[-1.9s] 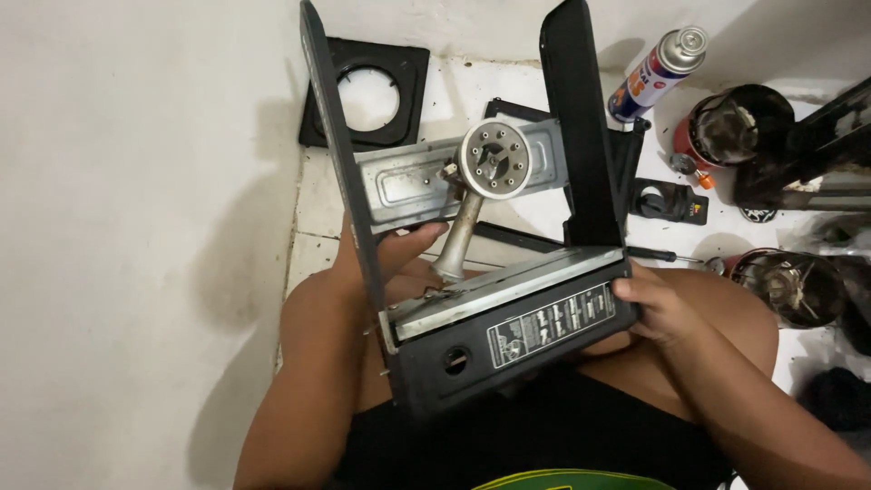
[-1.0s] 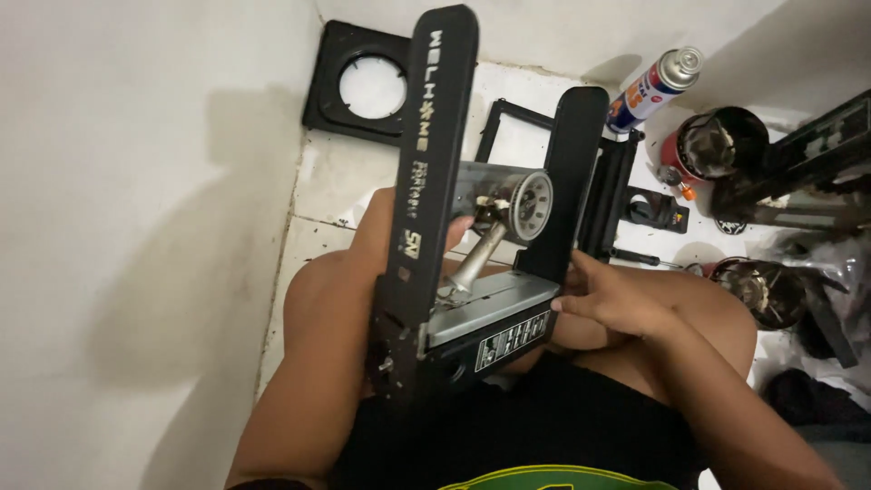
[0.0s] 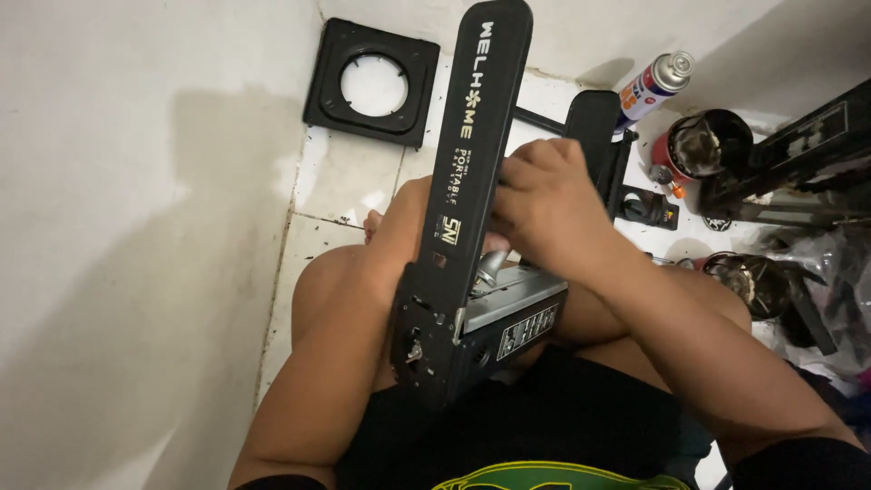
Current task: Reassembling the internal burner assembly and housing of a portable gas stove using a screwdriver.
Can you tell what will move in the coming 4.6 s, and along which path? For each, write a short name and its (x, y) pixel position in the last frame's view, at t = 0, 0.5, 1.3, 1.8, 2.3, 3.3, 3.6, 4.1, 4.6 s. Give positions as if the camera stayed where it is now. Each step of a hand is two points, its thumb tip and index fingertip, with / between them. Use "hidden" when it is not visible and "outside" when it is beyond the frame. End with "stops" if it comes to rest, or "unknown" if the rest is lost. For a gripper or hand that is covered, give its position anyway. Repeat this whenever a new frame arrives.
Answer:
left hand: (512, 251)/(483, 220) (515, 250)/(477, 220) (505, 250)/(482, 219) (519, 249)/(480, 218) (525, 249)/(478, 224) (524, 236)/(477, 219) (513, 226)/(479, 219) (499, 216)/(480, 218) (494, 220)/(478, 226)
right hand: (475, 211)/(493, 208) (516, 173)/(520, 165) (520, 186)/(494, 167) (506, 183)/(489, 165) (509, 182)/(488, 167) (510, 184)/(488, 170) (508, 183)/(486, 168) (507, 181)/(489, 165) (507, 188)/(488, 172)

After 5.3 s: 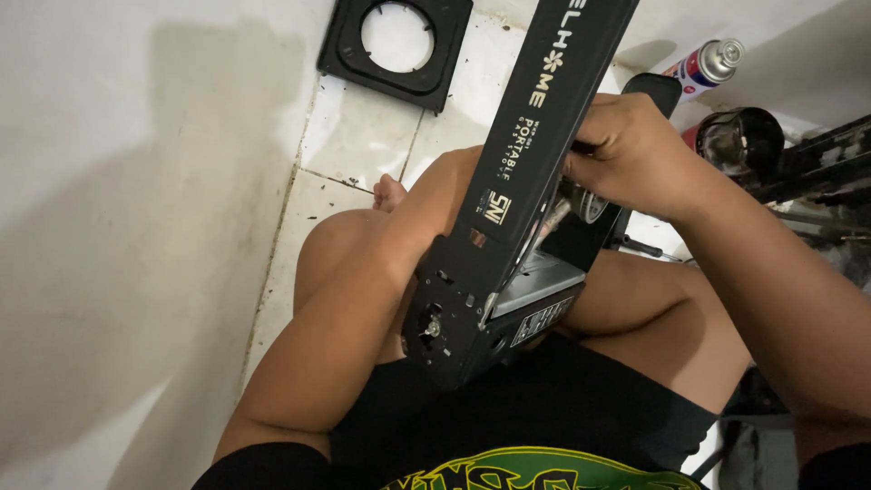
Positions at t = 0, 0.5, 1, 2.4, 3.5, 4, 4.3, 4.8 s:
black portable gas stove body: (508, 231) (505, 232) (509, 232) (512, 231) (514, 231) (516, 235) (523, 234) (525, 238)
left hand: (522, 187)/(507, 193) (518, 186)/(506, 202) (523, 186)/(502, 196) (538, 225)/(515, 195) (541, 222)/(519, 192) (540, 224)/(522, 178) (529, 229)/(518, 183) (518, 228)/(519, 169)
right hand: (547, 160)/(530, 142) (545, 162)/(529, 139) (550, 162)/(531, 145) (567, 170)/(565, 160) (567, 167)/(559, 146) (561, 177)/(555, 149) (555, 200)/(555, 168) (546, 210)/(555, 174)

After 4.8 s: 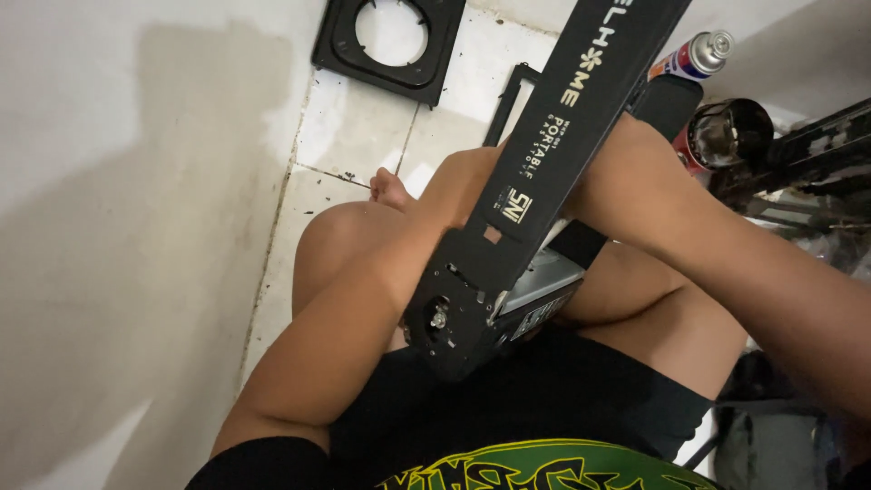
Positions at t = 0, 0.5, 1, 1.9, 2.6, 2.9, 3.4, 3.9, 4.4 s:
black portable gas stove body: (524, 227) (507, 218) (516, 220) (483, 190) (479, 179) (486, 172) (507, 164) (589, 191) (582, 210)
left hand: (517, 218)/(517, 159) (516, 185)/(505, 179) (510, 189)/(505, 181) (478, 151)/(477, 158) (467, 160)/(460, 135) (496, 146)/(497, 152) (485, 155)/(451, 141) (606, 346)/(625, 277) (618, 341)/(628, 305)
right hand: (546, 196)/(554, 161) (584, 185)/(569, 156) (554, 162)/(575, 165) (483, 354)/(516, 297) (510, 314)/(535, 259) (509, 318)/(548, 219) (527, 335)/(566, 202) (622, 364)/(617, 282) (612, 358)/(602, 272)

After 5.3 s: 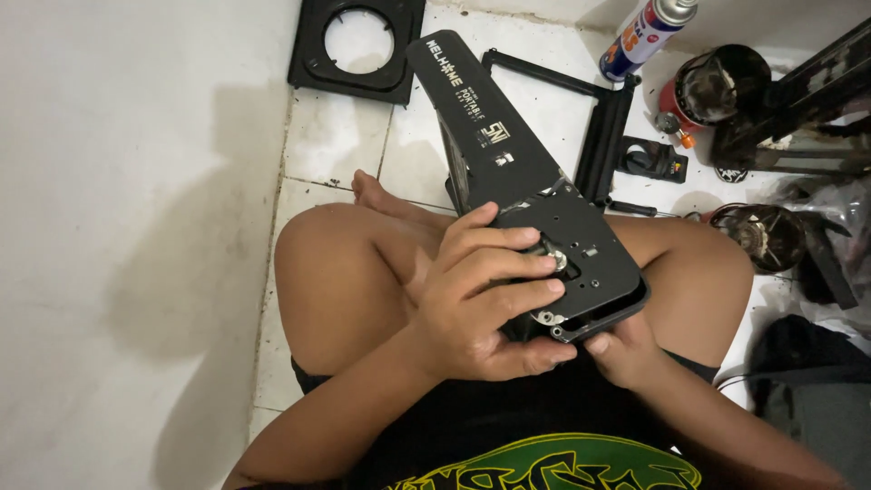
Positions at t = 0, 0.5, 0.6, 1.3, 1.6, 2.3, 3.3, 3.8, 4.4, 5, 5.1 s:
black portable gas stove body: (524, 197) (515, 200) (512, 200) (472, 164) (461, 190) (625, 236) (620, 193) (525, 232) (625, 190) (490, 254) (481, 260)
left hand: (577, 350)/(558, 291) (561, 345)/(553, 308) (554, 350)/(533, 314) (528, 363)/(600, 252) (518, 351)/(631, 287) (581, 322)/(684, 174) (419, 153)/(430, 80) (373, 254)/(375, 174) (455, 221)/(410, 85) (502, 220)/(463, 99) (516, 237)/(492, 107)
right hand: (588, 338)/(576, 255) (570, 357)/(566, 256) (566, 364)/(562, 256) (548, 346)/(560, 223) (572, 357)/(574, 198) outside/(780, 80) (753, 245)/outside (621, 285)/(641, 120) (850, 167)/outside (609, 169)/(577, 142) (606, 177)/(573, 149)

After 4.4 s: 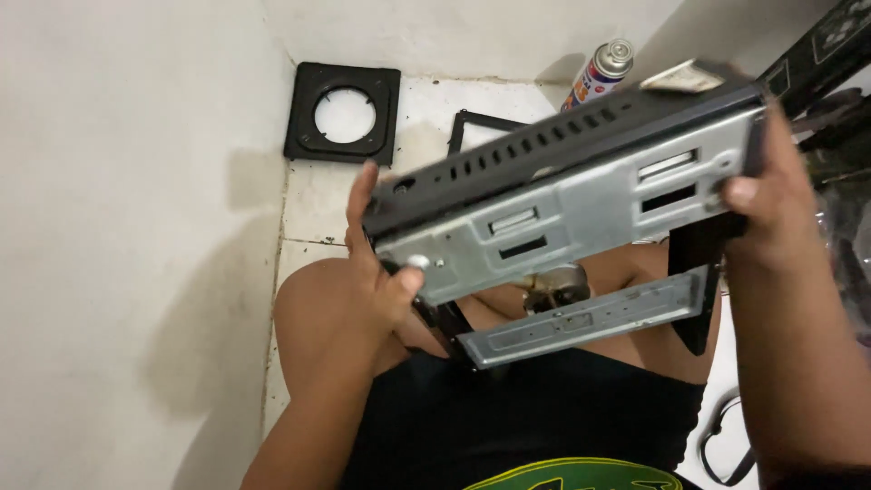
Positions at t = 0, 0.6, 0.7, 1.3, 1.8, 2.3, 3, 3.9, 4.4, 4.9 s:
black portable gas stove body: (558, 231) (468, 299) (461, 305) (486, 333) (516, 321) (527, 324) (534, 324) (522, 348) (528, 339) (493, 300)
left hand: (421, 271)/(375, 170) (451, 266)/(408, 179) (465, 278)/(432, 182) (556, 313)/(516, 195) (571, 332)/(563, 246) (581, 344)/(577, 236) (591, 349)/(577, 248) (527, 389)/(511, 279) (579, 381)/(547, 218) (486, 324)/(473, 201)
right hand: (732, 194)/(722, 76) (571, 214)/(540, 194) (571, 221)/(539, 200) (535, 294)/(541, 201) (569, 329)/(573, 261) (582, 330)/(594, 265) (594, 341)/(626, 274) (607, 355)/(617, 288) (594, 335)/(600, 265) (681, 266)/(719, 182)

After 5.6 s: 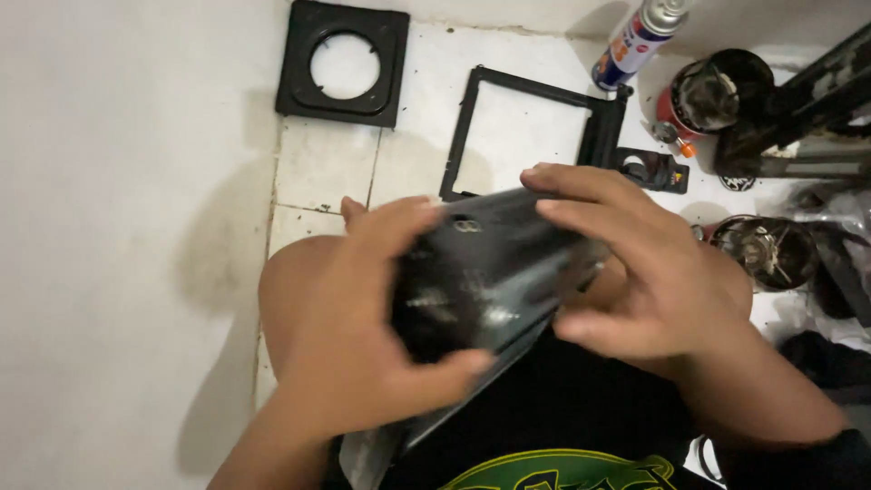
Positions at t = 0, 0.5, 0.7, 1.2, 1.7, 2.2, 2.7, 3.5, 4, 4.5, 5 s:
black portable gas stove body: (470, 299) (534, 335) (527, 338) (486, 332) (474, 308) (477, 317) (486, 369) (478, 406) (475, 420) (468, 422) (445, 449)
small black screw: hidden hidden hidden hidden (324, 209) (311, 197) (527, 291) (606, 325) (615, 326) (593, 328) (596, 335)
left hand: (479, 357)/(435, 214) (581, 380)/(545, 210) (585, 410)/(536, 210) (290, 198)/(290, 193) (319, 212)/(322, 210) (316, 202)/(315, 199) (514, 295)/(509, 285) (588, 323)/(600, 319) (597, 318)/(605, 320) (578, 331)/(576, 329) (574, 335)/(576, 332)
right hand: (557, 329)/(540, 211) (602, 345)/(536, 208) (609, 338)/(539, 212) (608, 309)/(547, 193) (583, 291)/(535, 184) (590, 299)/(532, 192) (590, 343)/(539, 208) (589, 350)/(543, 225) (592, 349)/(536, 230) (578, 354)/(531, 224) (575, 360)/(525, 230)

